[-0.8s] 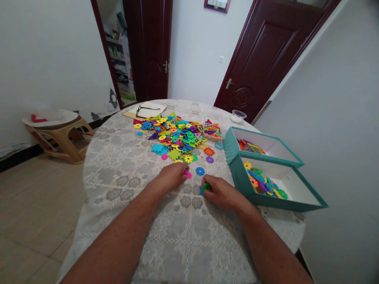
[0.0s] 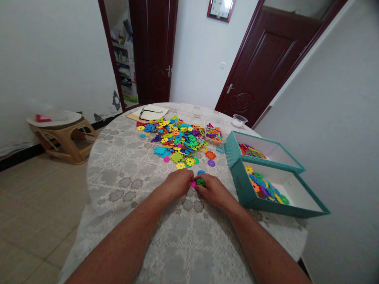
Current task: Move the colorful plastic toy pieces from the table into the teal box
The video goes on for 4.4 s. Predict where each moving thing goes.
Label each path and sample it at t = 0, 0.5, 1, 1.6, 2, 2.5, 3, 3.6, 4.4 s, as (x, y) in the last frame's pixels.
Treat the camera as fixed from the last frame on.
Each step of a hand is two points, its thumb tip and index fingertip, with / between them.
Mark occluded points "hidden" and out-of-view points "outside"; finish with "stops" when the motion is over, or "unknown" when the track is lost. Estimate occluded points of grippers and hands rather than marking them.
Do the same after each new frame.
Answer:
bunch of green, yellow and blue toy discs: (201, 183) (199, 183) (205, 178) (207, 183) (206, 185) (272, 166) hidden hidden hidden
small pink toy disc: (193, 185) (193, 185) (197, 181) (199, 180) (201, 180) (263, 164) hidden hidden hidden
purple toy disc: (211, 163) (211, 163) (211, 163) (211, 163) (211, 163) (211, 163) (211, 163) (209, 166) (195, 162)
left hand: (190, 182)/(192, 182) (189, 187)/(193, 184) (194, 179)/(197, 181) (205, 179)/(211, 175) (197, 174)/(203, 168) (186, 170)/(191, 165) (198, 188)/(202, 178) (201, 193)/(202, 180) (186, 174)/(183, 170)
right hand: (196, 186)/(193, 183) (198, 187)/(197, 185) (198, 183)/(197, 180) (205, 169)/(201, 172) (202, 173)/(200, 174) (260, 162)/(261, 160) (212, 168)/(208, 163) (207, 166)/(209, 165) (192, 164)/(192, 159)

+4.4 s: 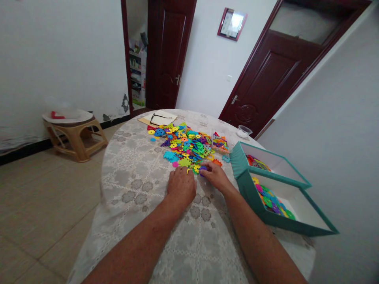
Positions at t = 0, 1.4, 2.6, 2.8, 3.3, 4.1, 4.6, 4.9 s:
purple toy disc: (203, 170) (212, 190) (208, 187) (210, 185) (260, 176) hidden hidden hidden
left hand: (195, 181)/(192, 176) (202, 194)/(199, 183) (196, 184)/(200, 181) (201, 180)/(203, 181) (193, 190)/(191, 183) (189, 191)/(189, 184) (193, 184)/(196, 183) (196, 184)/(198, 184)
right hand: (201, 171)/(200, 166) (211, 193)/(206, 182) (207, 191)/(201, 182) (206, 186)/(202, 180) (253, 174)/(254, 173) (206, 200)/(208, 200) (204, 189)/(203, 184) (204, 190)/(202, 181)

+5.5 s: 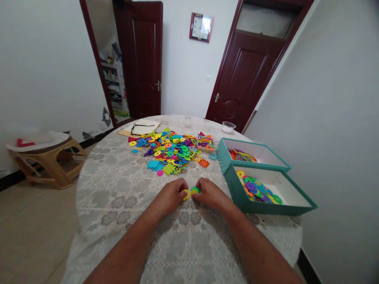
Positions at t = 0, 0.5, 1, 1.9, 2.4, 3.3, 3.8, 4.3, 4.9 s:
yellow toy disc: (186, 195) (189, 188) (230, 172) hidden hidden hidden hidden hidden hidden
orange square toy tile: (204, 163) (204, 163) (204, 163) hidden hidden (198, 193) (197, 199) (196, 201) (202, 203)
light blue square toy frame: (213, 157) (213, 157) (213, 157) hidden hidden hidden (204, 191) (205, 199) (208, 202)
left hand: (185, 193)/(186, 193) (189, 185)/(189, 185) (191, 183)/(193, 183) (185, 181)/(188, 181) (185, 180)/(189, 181) (179, 190)/(182, 182) (180, 192)/(187, 179) (187, 197)/(189, 183) (197, 200)/(189, 185)
right hand: (196, 196)/(197, 190) (188, 196)/(186, 190) (230, 176)/(227, 175) (199, 153)/(202, 150) (195, 155)/(199, 154) (202, 184)/(197, 178) (206, 192)/(202, 182) (207, 197)/(205, 193) (203, 193)/(203, 193)

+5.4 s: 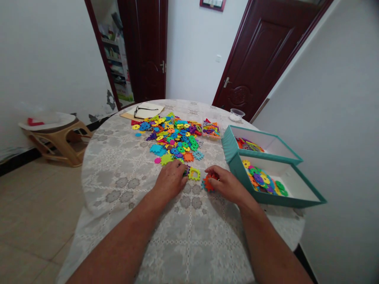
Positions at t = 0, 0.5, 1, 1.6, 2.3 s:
orange square toy tile: (209, 183) (209, 182) (208, 177) (205, 178) (226, 166)
light blue square toy frame: (204, 185) (202, 181) (199, 176) hidden hidden
purple square toy frame: (187, 170) (186, 170) (188, 171) (195, 174) (216, 165)
left hand: (186, 177)/(188, 170) (185, 176)/(187, 163) (185, 178)/(189, 166) (194, 181)/(197, 167) (188, 178)/(190, 165)
right hand: (210, 179)/(205, 173) (206, 188)/(208, 181) (202, 179)/(201, 174) (204, 167)/(202, 171) (215, 167)/(217, 161)

